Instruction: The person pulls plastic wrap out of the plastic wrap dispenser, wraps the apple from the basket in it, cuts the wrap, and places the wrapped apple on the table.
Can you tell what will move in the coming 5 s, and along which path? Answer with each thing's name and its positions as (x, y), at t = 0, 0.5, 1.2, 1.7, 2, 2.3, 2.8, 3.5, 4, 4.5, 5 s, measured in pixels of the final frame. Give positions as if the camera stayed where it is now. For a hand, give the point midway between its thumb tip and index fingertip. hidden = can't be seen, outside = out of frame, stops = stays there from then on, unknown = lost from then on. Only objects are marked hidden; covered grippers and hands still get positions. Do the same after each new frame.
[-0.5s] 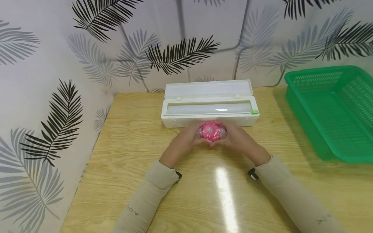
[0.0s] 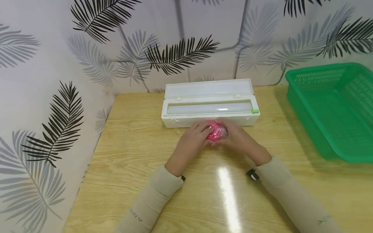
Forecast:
left hand: (212, 133) (212, 134) (217, 133) (236, 124) (247, 119) (249, 117) (254, 114) (252, 114) (250, 113) (248, 115) (243, 113)
right hand: (211, 132) (215, 130) (251, 108) (247, 111) (246, 110) (246, 110) (248, 109) (248, 111) stops

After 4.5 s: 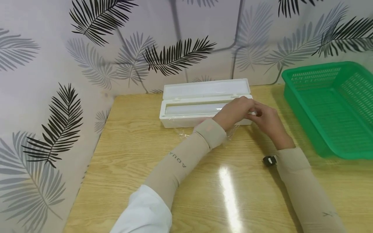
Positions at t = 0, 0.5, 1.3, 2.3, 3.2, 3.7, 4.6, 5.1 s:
left hand: (245, 115) (240, 113) (228, 113) (211, 115) (193, 116) (186, 116) (184, 116) (178, 116)

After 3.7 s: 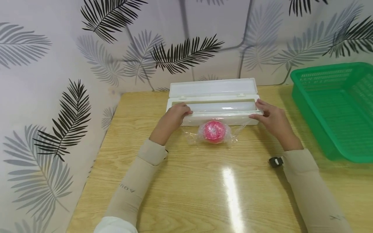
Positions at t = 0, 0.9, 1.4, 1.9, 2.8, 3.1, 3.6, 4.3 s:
left hand: (192, 115) (190, 115) (184, 114) (174, 115) (179, 112) (191, 115) stops
right hand: (249, 111) (249, 111) (249, 111) (249, 111) (248, 111) (245, 114) (245, 117) (244, 119)

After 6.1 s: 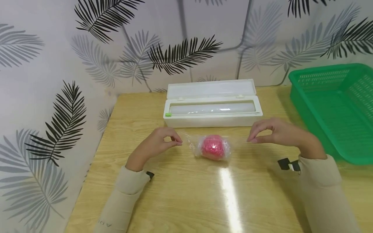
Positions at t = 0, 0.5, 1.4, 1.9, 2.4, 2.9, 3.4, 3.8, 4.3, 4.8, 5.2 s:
red apple in clear plastic wrap: (213, 147) (212, 149) (213, 154) (213, 150) (214, 146) (215, 146) (215, 146) (215, 146) (218, 143) (220, 133) (214, 115)
left hand: (182, 142) (179, 151) (184, 153) (183, 153) (201, 143) (207, 145) (206, 144) (209, 143) (214, 142) (212, 132) (205, 112)
right hand: (247, 140) (247, 154) (238, 158) (242, 155) (243, 155) (234, 146) (225, 147) (223, 150) (223, 143) (227, 133) (223, 114)

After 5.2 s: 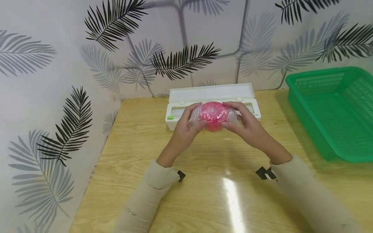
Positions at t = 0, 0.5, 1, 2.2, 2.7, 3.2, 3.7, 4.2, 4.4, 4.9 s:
red apple in clear plastic wrap: (214, 116) (216, 104) (217, 105) (214, 113) (216, 114) (212, 114) (213, 117) (218, 115) (218, 120) (216, 120)
left hand: (204, 113) (206, 100) (208, 100) (204, 100) (208, 103) (202, 103) (203, 106) (209, 105) (211, 114) (208, 114)
right hand: (221, 115) (223, 97) (224, 97) (218, 105) (221, 104) (209, 112) (211, 114) (217, 108) stops

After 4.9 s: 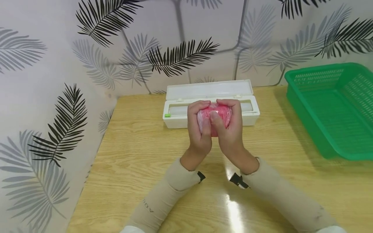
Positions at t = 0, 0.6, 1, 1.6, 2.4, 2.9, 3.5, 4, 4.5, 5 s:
red apple in clear plastic wrap: (214, 119) (213, 120) (214, 118) (215, 119) (206, 115) (211, 113) (215, 113) (207, 111) (212, 116) (214, 117)
left hand: (206, 113) (204, 110) (207, 110) (211, 117) (200, 106) (204, 107) (211, 111) (202, 103) (209, 104) (210, 112)
right hand: (214, 108) (213, 111) (215, 108) (215, 108) (206, 114) (214, 107) (214, 104) (206, 110) (211, 111) (216, 104)

